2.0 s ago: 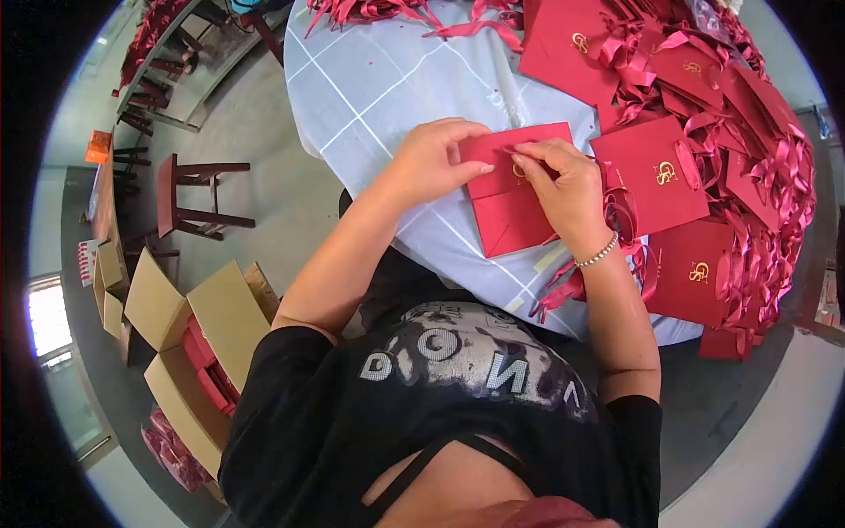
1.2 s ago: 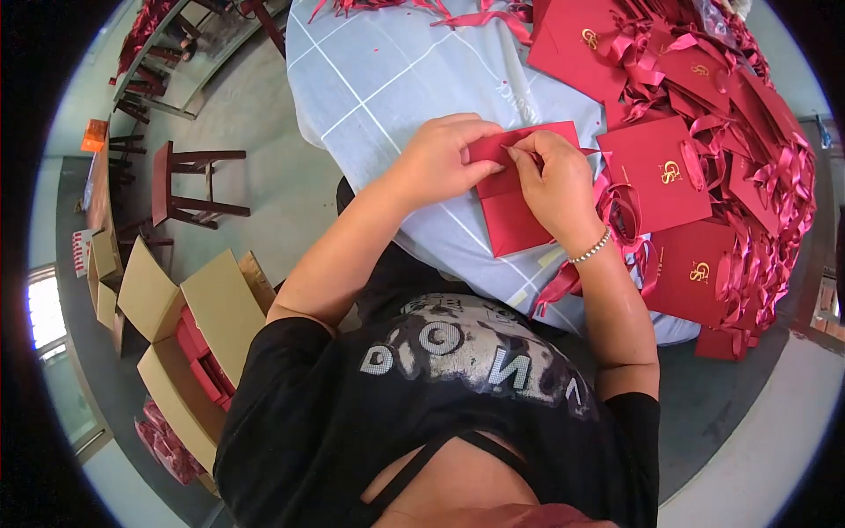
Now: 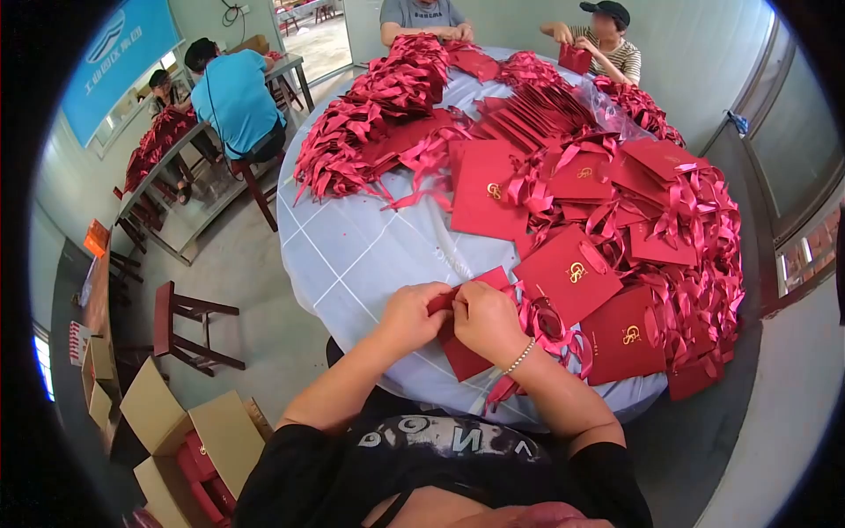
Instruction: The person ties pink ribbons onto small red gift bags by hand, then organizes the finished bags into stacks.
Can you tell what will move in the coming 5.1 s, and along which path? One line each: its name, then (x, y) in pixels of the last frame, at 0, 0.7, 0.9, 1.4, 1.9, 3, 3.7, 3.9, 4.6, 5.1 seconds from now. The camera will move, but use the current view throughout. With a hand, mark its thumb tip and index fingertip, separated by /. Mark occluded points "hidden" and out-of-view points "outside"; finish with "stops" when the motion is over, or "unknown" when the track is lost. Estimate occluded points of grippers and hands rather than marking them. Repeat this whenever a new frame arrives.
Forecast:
red gift bag with gold logo: (465, 341) (469, 339) (469, 339) (469, 344) (477, 339) (473, 335) (437, 336) (440, 339) (445, 340) (438, 343)
pink satin ribbon: (520, 306) (525, 305) (526, 301) (536, 310) (505, 315) (439, 270) (466, 309) (466, 309) (476, 313) (469, 291)
left hand: (445, 314)/(451, 293) (441, 318)/(444, 300) (440, 316)/(443, 300) (447, 310)/(445, 302) (461, 317)/(460, 308) (447, 316)/(446, 299) (412, 290)/(403, 297) (410, 289)/(398, 294) (451, 304)/(447, 296) (439, 294)/(439, 288)
right hand: (456, 303)/(461, 302) (455, 312)/(457, 313) (456, 309)/(458, 299) (450, 298)/(453, 296) (464, 294)/(467, 297) (442, 249)/(450, 237) (512, 318)/(517, 313) (530, 311)/(528, 300) (512, 305)/(513, 291) (512, 243)/(501, 223)

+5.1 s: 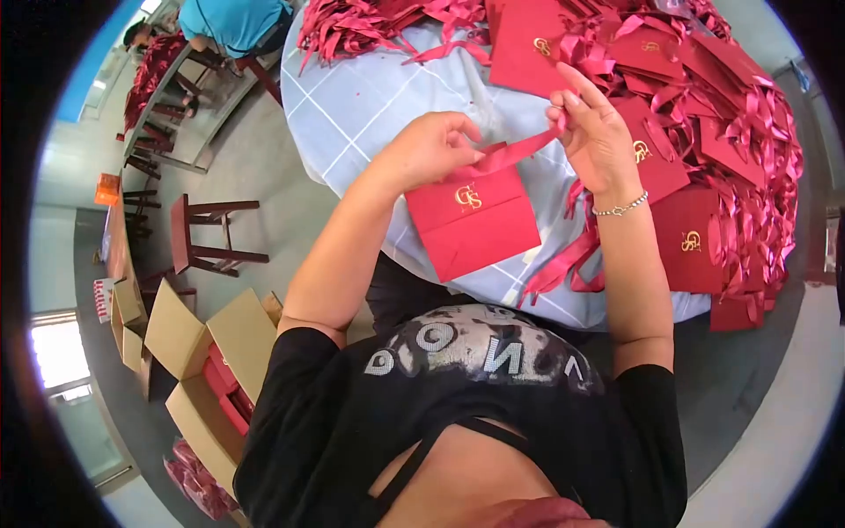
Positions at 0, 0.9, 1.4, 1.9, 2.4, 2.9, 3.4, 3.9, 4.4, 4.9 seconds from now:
red gift bag with gold logo: (473, 215) (476, 223) (476, 225) (480, 224) (483, 232) (488, 226) (494, 226) (491, 232) (510, 243) (554, 261)
pink satin ribbon: (515, 152) (498, 187) (481, 190) (477, 186) (491, 184) (500, 164) (508, 167) (530, 204) (525, 165) (554, 237)
left hand: (476, 153)/(476, 147) (480, 169)/(477, 173) (472, 167)/(473, 166) (476, 165)/(479, 167) (478, 168)/(486, 161) (489, 166)/(480, 162) (496, 175)/(491, 167) (495, 195)/(497, 183) (495, 206)/(502, 198) (504, 283)/(532, 259)
right hand: (573, 96)/(558, 72) (543, 134)/(529, 138) (503, 167)/(502, 169) (500, 168)/(505, 167) (506, 177)/(517, 167) (513, 156)/(519, 163) (513, 164)/(521, 163) (522, 160)/(523, 158) (521, 84)/(511, 98) (482, 157)/(476, 197)

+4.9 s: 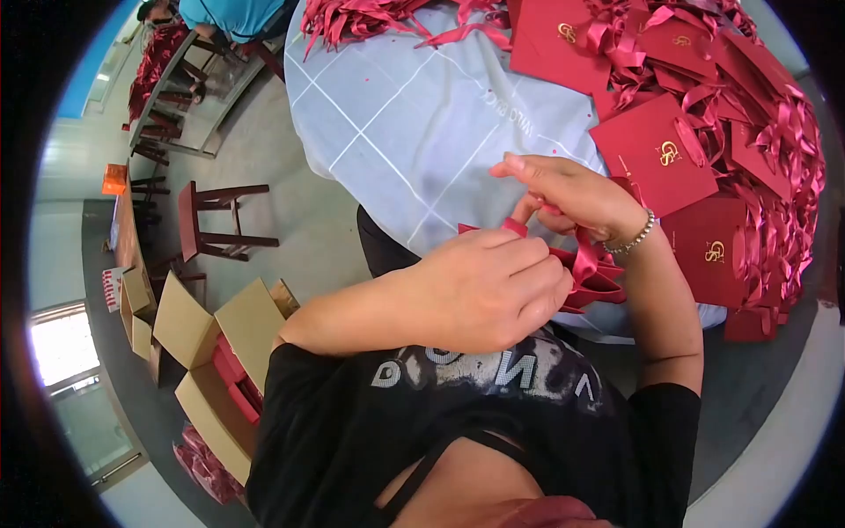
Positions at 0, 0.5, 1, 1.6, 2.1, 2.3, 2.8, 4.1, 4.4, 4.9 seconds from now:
red gift bag with gold logo: (581, 280) (559, 275) (544, 213) (504, 179) (502, 176) (501, 180) (500, 184) (516, 201) (508, 206) (508, 203)
pink satin ribbon: (581, 248) (534, 171) (521, 156) (508, 140) (544, 134) (492, 83) (481, 84) (541, 108) stops
pink satin ribbon: hidden hidden hidden (594, 219) (558, 188) (588, 227) (498, 122) (507, 144) (615, 217) (612, 215)
left hand: (525, 300)/(558, 278) (546, 264)/(550, 250) (468, 127)/(491, 91) (469, 143)/(478, 122) (495, 130)/(495, 96) (485, 148)/(491, 113) (480, 150)/(479, 115) (485, 155)/(493, 128) (485, 157)/(497, 134) (476, 158)/(491, 133)
right hand: (505, 157)/(497, 199) (531, 119)/(553, 129) (650, 29)/(627, 36) (601, 202)/(594, 194) (553, 187)/(549, 179) (530, 149)/(530, 141) (505, 132)/(512, 130) (514, 146)/(511, 139) (512, 158)/(509, 142) (501, 156)/(503, 147)

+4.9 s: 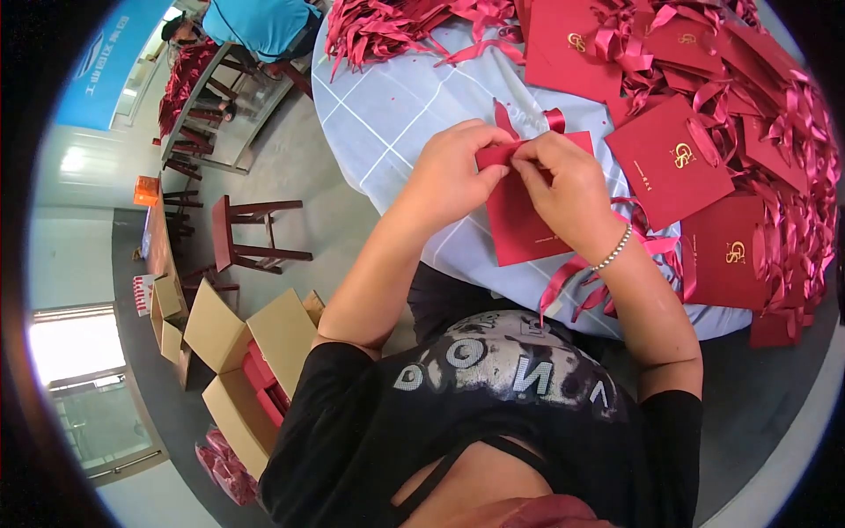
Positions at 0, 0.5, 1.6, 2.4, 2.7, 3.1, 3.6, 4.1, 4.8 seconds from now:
red gift bag with gold logo: (527, 211) (540, 214) (542, 213) (515, 201) (518, 199) (521, 198) (525, 216) (527, 225) (534, 232)
pink satin ribbon: (554, 120) (512, 128) hidden (516, 120) (516, 116) (513, 114) (526, 125) (532, 127) (531, 131)
pink satin ribbon: (626, 218) (566, 196) (510, 166) (562, 178) (576, 149) (557, 156) (547, 227) (551, 229) (555, 235)
left hand: (495, 169)/(507, 145) (498, 176)/(511, 157) (496, 182)/(500, 152) (515, 147)/(502, 133) (519, 145)/(506, 140) (517, 144)/(507, 144) (524, 169)/(521, 151) (532, 170)/(525, 152) (528, 177)/(530, 162)
right hand: (518, 166)/(518, 158) (526, 151)/(539, 153) (482, 104)/(493, 111) (614, 194)/(621, 187) (654, 139)/(651, 131) (663, 115)/(648, 102) (552, 172)/(553, 166) (550, 175)/(559, 181) (548, 181)/(553, 183)

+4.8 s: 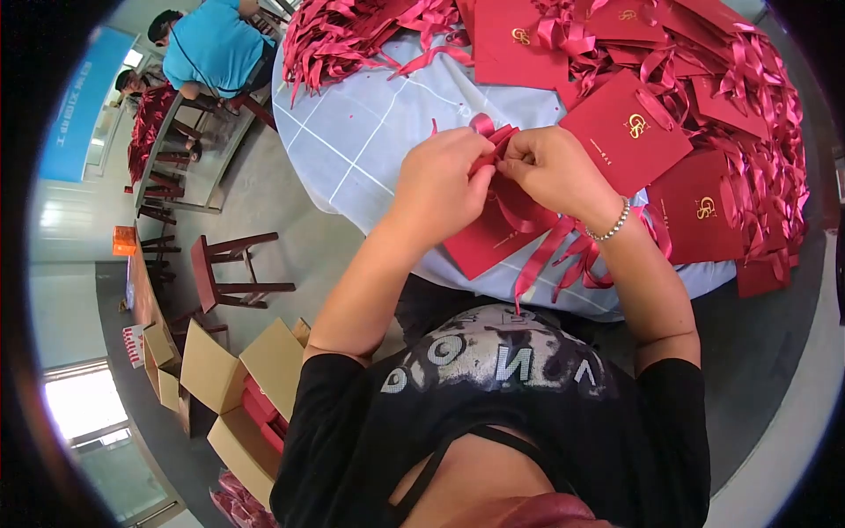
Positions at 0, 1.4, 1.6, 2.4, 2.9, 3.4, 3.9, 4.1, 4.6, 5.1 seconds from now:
red gift bag with gold logo: (499, 219) (512, 216) (518, 216) (534, 221) (540, 230) (480, 166) outside outside stops
pink satin ribbon: (482, 124) (483, 124) (497, 126) (496, 143) (471, 108) (445, 76) hidden hidden hidden hidden
pink satin ribbon: (520, 219) (524, 203) (530, 197) (518, 158) (475, 131) (443, 84) hidden hidden hidden hidden
pink satin ribbon: hidden hidden hidden hidden hidden hidden hidden hidden (573, 269) (568, 197)
left hand: (485, 168)/(485, 153) (484, 177)/(484, 164) (492, 183)/(496, 170) (500, 199)/(503, 185) (514, 196)/(508, 190) (443, 116)/(438, 119) (480, 128)/(469, 92) (491, 106)/(476, 70) (515, 63)/(470, 26) (490, 72)/(478, 64)
right hand: (505, 168)/(511, 170) (518, 151)/(523, 144) (509, 149)/(523, 146) (499, 87)/(492, 99) (454, 85)/(474, 104) (527, 95)/(534, 116) (671, 48)/(664, 37) (612, 86)/(603, 80) (574, 273)/(559, 251) (581, 168)/(586, 167)

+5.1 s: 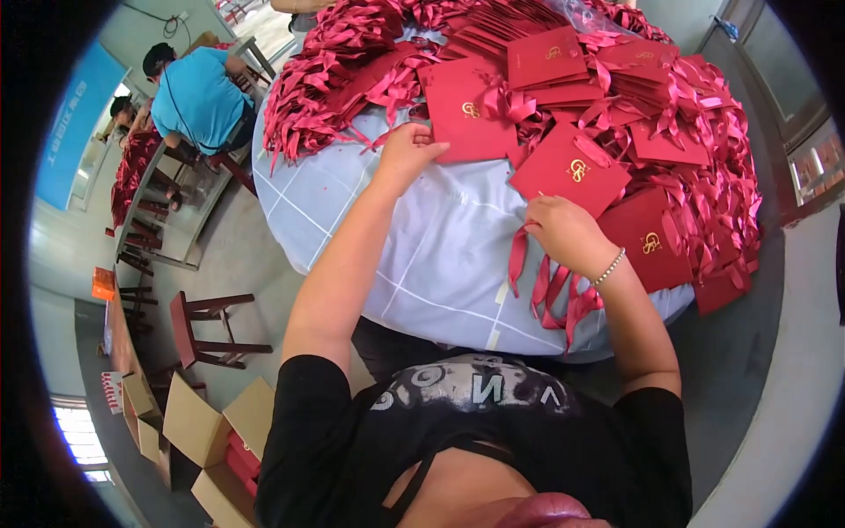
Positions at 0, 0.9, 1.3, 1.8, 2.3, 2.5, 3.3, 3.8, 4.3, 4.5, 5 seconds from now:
red gift bag with gold logo: (430, 112) (433, 229) (437, 235) (443, 248) (455, 246) (452, 243) (444, 247) (444, 251) (442, 249) (443, 252) (451, 247)
pink satin ribbon: (519, 253) (506, 239) (517, 241) (529, 284) (529, 283) (525, 287) (517, 235) (515, 235) (520, 234) (518, 234) (528, 228)
left hand: (446, 146)/(436, 138) (395, 218)/(373, 201) (406, 231)/(394, 207) (425, 234)/(410, 196) (416, 233)/(410, 206) (410, 232)/(403, 214) (417, 233)/(410, 211) (418, 233)/(412, 212) (416, 235)/(408, 214) (418, 235)/(415, 216) (418, 231)/(416, 209)
right hand: (528, 227)/(533, 225) (487, 203)/(492, 194) (480, 171)/(484, 168) (442, 204)/(443, 199) (449, 199)/(451, 193) (449, 192)/(448, 187) (428, 219)/(427, 217) (426, 221)/(425, 221) (431, 218)/(431, 219) (431, 217)/(431, 217) (436, 218)/(436, 212)

